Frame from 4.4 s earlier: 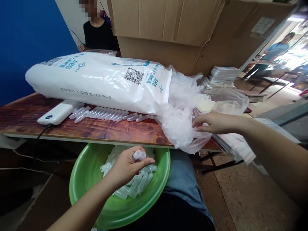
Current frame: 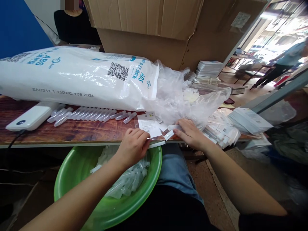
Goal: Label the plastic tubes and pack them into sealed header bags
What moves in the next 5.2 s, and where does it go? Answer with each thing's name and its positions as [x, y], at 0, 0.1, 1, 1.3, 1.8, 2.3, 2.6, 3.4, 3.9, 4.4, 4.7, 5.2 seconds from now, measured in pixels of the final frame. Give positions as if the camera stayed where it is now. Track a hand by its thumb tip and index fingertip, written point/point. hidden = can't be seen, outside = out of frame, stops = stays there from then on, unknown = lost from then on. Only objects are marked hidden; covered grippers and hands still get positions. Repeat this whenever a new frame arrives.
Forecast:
left hand: [151, 141]/[149, 141] [151, 141]/[149, 144] [150, 139]/[150, 134] [150, 139]/[148, 139] [149, 135]/[149, 135] [149, 134]/[150, 131] [149, 132]/[150, 130] [151, 135]/[152, 132] [151, 135]/[152, 132] [150, 135]/[152, 133] [150, 135]/[151, 134] [149, 136]/[149, 137]
right hand: [174, 130]/[176, 130] [172, 131]/[172, 132] [166, 142]/[162, 135] [158, 139]/[155, 140] [186, 104]/[185, 104] [184, 101]/[185, 98] [184, 93]/[185, 90] [160, 139]/[157, 134] [157, 131]/[160, 130] [159, 134]/[158, 130] [155, 139]/[150, 132] [152, 131]/[155, 128]

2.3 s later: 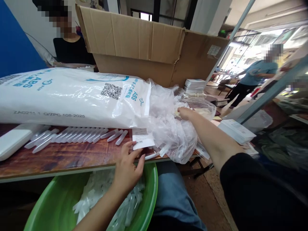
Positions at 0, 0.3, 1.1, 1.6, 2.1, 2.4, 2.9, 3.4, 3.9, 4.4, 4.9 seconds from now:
left hand: [143, 154]/[144, 151] [143, 152]/[144, 149] [145, 154]/[146, 151] [144, 155]/[146, 152] [144, 155]/[146, 152] [144, 154]/[145, 153] [143, 156]/[143, 157] [143, 156]/[143, 153] stops
right hand: [175, 115]/[176, 112] [175, 109]/[176, 105] [154, 159]/[151, 154] [151, 150]/[154, 148] [153, 154]/[152, 150] [150, 159]/[144, 153] [146, 151]/[148, 147] [149, 157]/[151, 148] [146, 150]/[148, 149] [151, 154]/[149, 155] [149, 152]/[151, 152]

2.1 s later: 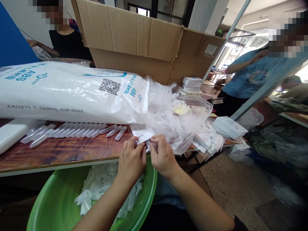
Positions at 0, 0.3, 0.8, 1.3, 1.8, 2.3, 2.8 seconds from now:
right hand: [153, 146]/[151, 143] [149, 152]/[144, 146] [145, 144]/[148, 141] [148, 150]/[150, 142] [146, 144]/[147, 143] [150, 147]/[149, 148] [148, 146]/[150, 146]

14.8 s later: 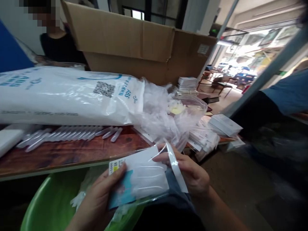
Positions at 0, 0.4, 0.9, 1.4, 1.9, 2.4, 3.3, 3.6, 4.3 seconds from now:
clear header bag with printed card: [141, 178] [147, 187] [150, 185] [150, 182] [153, 183] [152, 181] [145, 176] [128, 169] [117, 155]
left hand: [127, 166]/[131, 163] [137, 174]/[137, 179] [138, 171]/[142, 172] [140, 172]/[143, 171] [143, 172]/[145, 172] [145, 172]/[145, 172] unknown
right hand: [175, 162]/[155, 159] [163, 186]/[151, 170] [155, 179]/[148, 166] [173, 195]/[164, 187] [171, 203]/[158, 191] [165, 198]/[165, 185] [160, 182]/[157, 171] [160, 164]/[153, 159] [133, 134]/[135, 136]

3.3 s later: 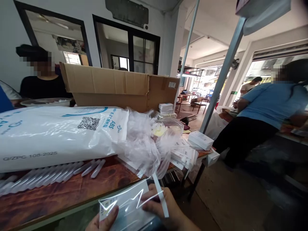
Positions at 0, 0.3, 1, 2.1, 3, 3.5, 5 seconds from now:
clear header bag with printed card: [129, 207] [112, 202] [101, 189] [106, 171] [109, 201] [110, 196] [107, 207]
right hand: [143, 210]/[141, 200] [141, 189]/[137, 187] [117, 164]/[119, 165] [113, 148]/[116, 150] [126, 205]/[126, 200] [127, 199]/[128, 199] [124, 205]/[130, 199]

